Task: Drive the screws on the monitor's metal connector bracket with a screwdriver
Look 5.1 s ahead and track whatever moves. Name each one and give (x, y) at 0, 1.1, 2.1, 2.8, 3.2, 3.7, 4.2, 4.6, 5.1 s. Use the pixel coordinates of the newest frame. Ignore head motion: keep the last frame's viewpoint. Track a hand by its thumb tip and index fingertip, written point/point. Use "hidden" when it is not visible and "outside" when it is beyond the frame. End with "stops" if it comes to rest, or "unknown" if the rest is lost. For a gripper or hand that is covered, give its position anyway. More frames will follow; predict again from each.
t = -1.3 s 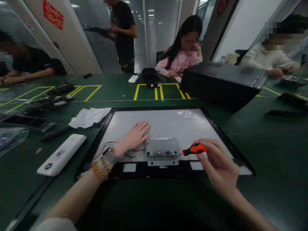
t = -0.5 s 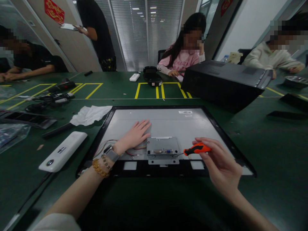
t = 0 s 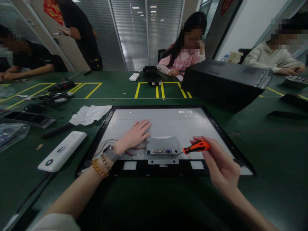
orange and black screwdriver: (193, 148) (193, 150) (193, 151) (193, 150) (193, 149) (188, 141) (169, 143) (167, 143) (166, 142)
right hand: (203, 153)/(202, 138) (201, 152)/(202, 143) (202, 155)/(204, 142) (201, 154)/(203, 141) (199, 154)/(203, 139) (196, 143)/(203, 129) (173, 144)/(177, 133) (171, 145)/(174, 134) (172, 145)/(170, 133)

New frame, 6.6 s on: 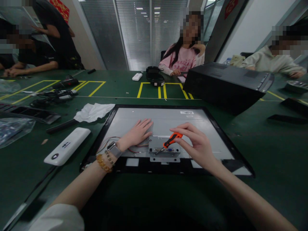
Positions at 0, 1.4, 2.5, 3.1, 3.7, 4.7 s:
right hand: (176, 138)/(169, 130) (176, 143)/(168, 131) (176, 144)/(166, 132) (174, 148)/(165, 138) (175, 147)/(165, 137) (172, 144)/(173, 143)

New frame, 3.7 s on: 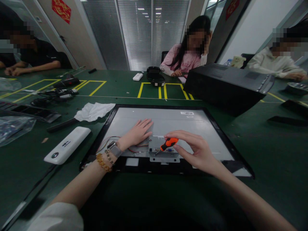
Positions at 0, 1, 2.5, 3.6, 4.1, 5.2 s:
orange and black screwdriver: (166, 145) (172, 146) (174, 146) (173, 145) (172, 146) (172, 148)
right hand: (175, 147)/(165, 137) (172, 144)/(173, 144) (179, 149)/(176, 146) (179, 149)/(175, 143) (174, 147)/(174, 143) (170, 149)/(173, 146)

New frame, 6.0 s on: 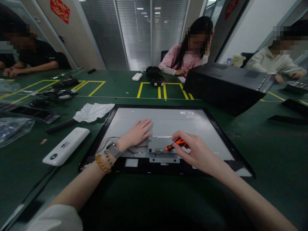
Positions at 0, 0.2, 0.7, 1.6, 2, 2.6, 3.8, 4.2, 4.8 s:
right hand: (173, 145)/(172, 143) (172, 142)/(174, 142) (175, 145)/(173, 141) (178, 148)/(173, 145) (174, 146)/(172, 145) (174, 146)/(172, 148) (176, 149)/(173, 145) (173, 144)/(175, 145) (172, 142)/(174, 140)

